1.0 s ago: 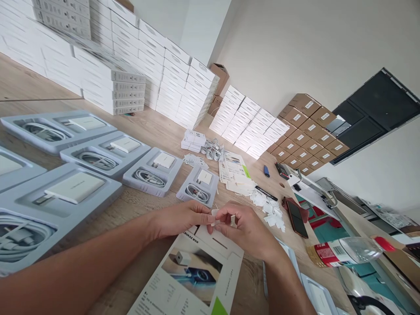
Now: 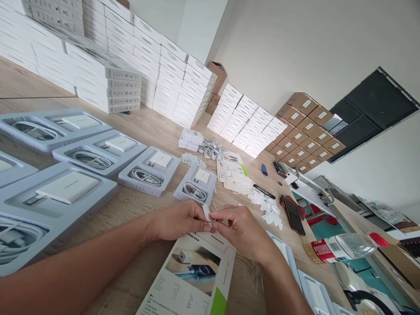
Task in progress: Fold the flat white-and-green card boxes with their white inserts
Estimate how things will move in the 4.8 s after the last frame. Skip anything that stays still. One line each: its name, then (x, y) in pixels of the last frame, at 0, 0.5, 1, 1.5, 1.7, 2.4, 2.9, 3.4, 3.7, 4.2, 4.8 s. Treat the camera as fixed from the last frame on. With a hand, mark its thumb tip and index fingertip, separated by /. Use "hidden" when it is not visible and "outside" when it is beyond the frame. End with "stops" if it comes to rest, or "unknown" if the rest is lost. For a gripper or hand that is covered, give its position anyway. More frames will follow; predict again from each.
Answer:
white-and-green card box: (192, 274) (193, 273) (194, 274) (195, 272) (195, 273) (195, 273) (196, 270) (203, 257) (202, 254) (197, 257) (197, 258)
small white hang tab: (207, 214) (207, 213) (206, 213) (209, 211) (208, 210) (210, 212) (213, 208) (233, 194) hidden hidden hidden
thin white backing strip: hidden hidden hidden hidden hidden (221, 211) (232, 215) hidden hidden hidden hidden
left hand: (215, 229)/(203, 243) (216, 228)/(194, 236) (217, 229)/(193, 233) (215, 228)/(198, 233) (213, 226)/(196, 231) (214, 229)/(203, 239) (216, 224)/(212, 235) (210, 214)/(215, 201) (210, 204)/(210, 203) (211, 206)/(213, 210) (214, 215)/(213, 214)
right hand: (217, 222)/(214, 236) (217, 225)/(219, 237) (219, 226)/(221, 239) (219, 222)/(210, 221) (215, 225)/(211, 222) (232, 212)/(229, 218) (236, 206)/(234, 210) (231, 198)/(232, 206) (230, 207)/(226, 212) (232, 220)/(226, 227) (225, 215)/(221, 223)

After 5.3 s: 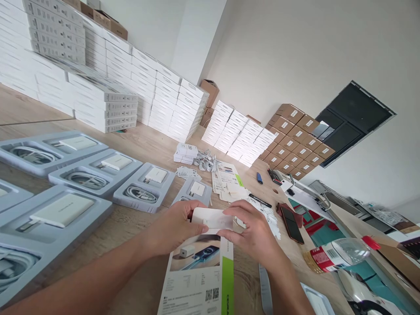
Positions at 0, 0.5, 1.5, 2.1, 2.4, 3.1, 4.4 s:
white-and-green card box: (199, 265) (202, 261) (201, 262) (184, 237) (190, 241) (201, 229) (205, 242)
left hand: (208, 228)/(210, 223) (210, 227)/(211, 224) (209, 218)/(208, 193) (187, 194)/(212, 206) (194, 207)/(219, 214) (201, 197)/(202, 209) (206, 207)/(208, 197)
right hand: (222, 229)/(223, 215) (224, 227)/(222, 213) (224, 222)/(229, 222) (226, 209)/(226, 205) (224, 219)/(234, 223) (225, 230)/(209, 218) (232, 203)/(228, 195)

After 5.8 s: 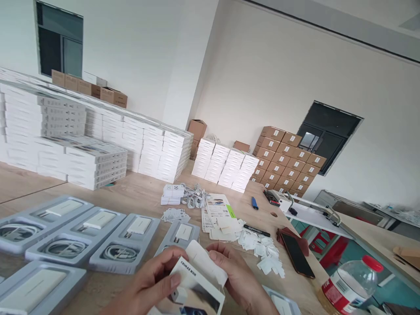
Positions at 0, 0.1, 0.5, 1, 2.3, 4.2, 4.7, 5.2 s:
white-and-green card box: (194, 287) (192, 290) (193, 294) (179, 293) (187, 303) (134, 241) (150, 244) (167, 248)
left hand: (184, 267)/(193, 260) (186, 270)/(194, 259) (184, 270)/(192, 242) (175, 254)/(183, 242) (182, 281)/(190, 267) (121, 227)/(123, 226) unknown
right hand: (212, 252)/(211, 251) (207, 258)/(209, 261) (203, 270)/(213, 276) (208, 252)/(196, 253) (204, 263)/(204, 266) unknown

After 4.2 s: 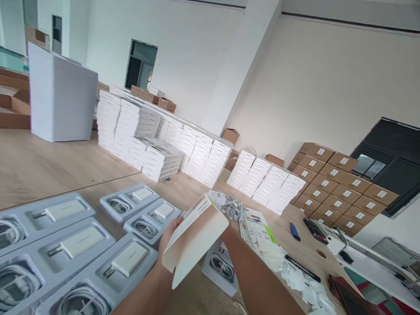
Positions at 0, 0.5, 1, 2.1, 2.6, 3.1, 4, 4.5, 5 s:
white-and-green card box: (196, 236) (209, 244) (224, 253) (222, 239) (206, 210) (217, 214) (221, 217) (220, 216) (225, 222)
white insert tray with charger and cable: (220, 267) (220, 267) (220, 267) (220, 267) (221, 255) (213, 273) (211, 281) (212, 278) (271, 240)

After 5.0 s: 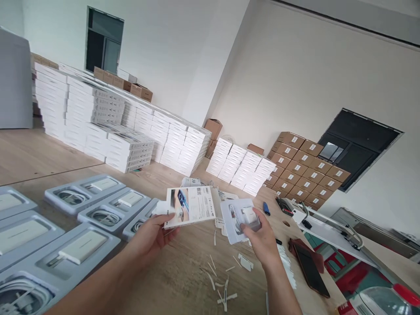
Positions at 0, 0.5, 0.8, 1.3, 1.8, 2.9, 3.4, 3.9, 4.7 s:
white-and-green card box: (190, 206) (209, 222) (208, 214) (212, 248) (192, 264) (193, 276) (192, 277) (187, 276) (181, 268)
left hand: (177, 215)/(178, 208) (199, 236)/(197, 221) (198, 234)/(195, 214) (196, 230)/(193, 207) (187, 224)/(190, 211) (198, 241)/(204, 234) (196, 239)/(202, 224) (192, 230)/(198, 224) (186, 219)/(190, 211)
right hand: (244, 223)/(253, 209) (240, 219)/(244, 207) (230, 216)/(247, 201) (233, 221)/(238, 202) (226, 222)/(222, 235) (216, 239)/(216, 240) (211, 242)/(215, 244) (219, 236)/(217, 238) (219, 236)/(212, 229)

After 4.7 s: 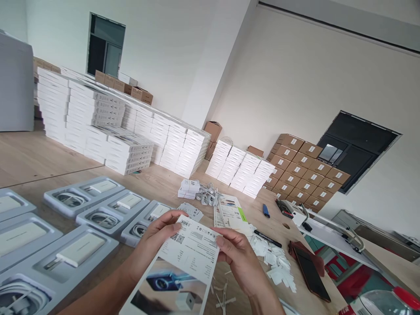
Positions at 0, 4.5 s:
white-and-green card box: (178, 271) (109, 123)
left hand: (184, 222)/(188, 213) (185, 219)/(187, 222)
right hand: (217, 238)/(210, 232) (188, 257)/(180, 258)

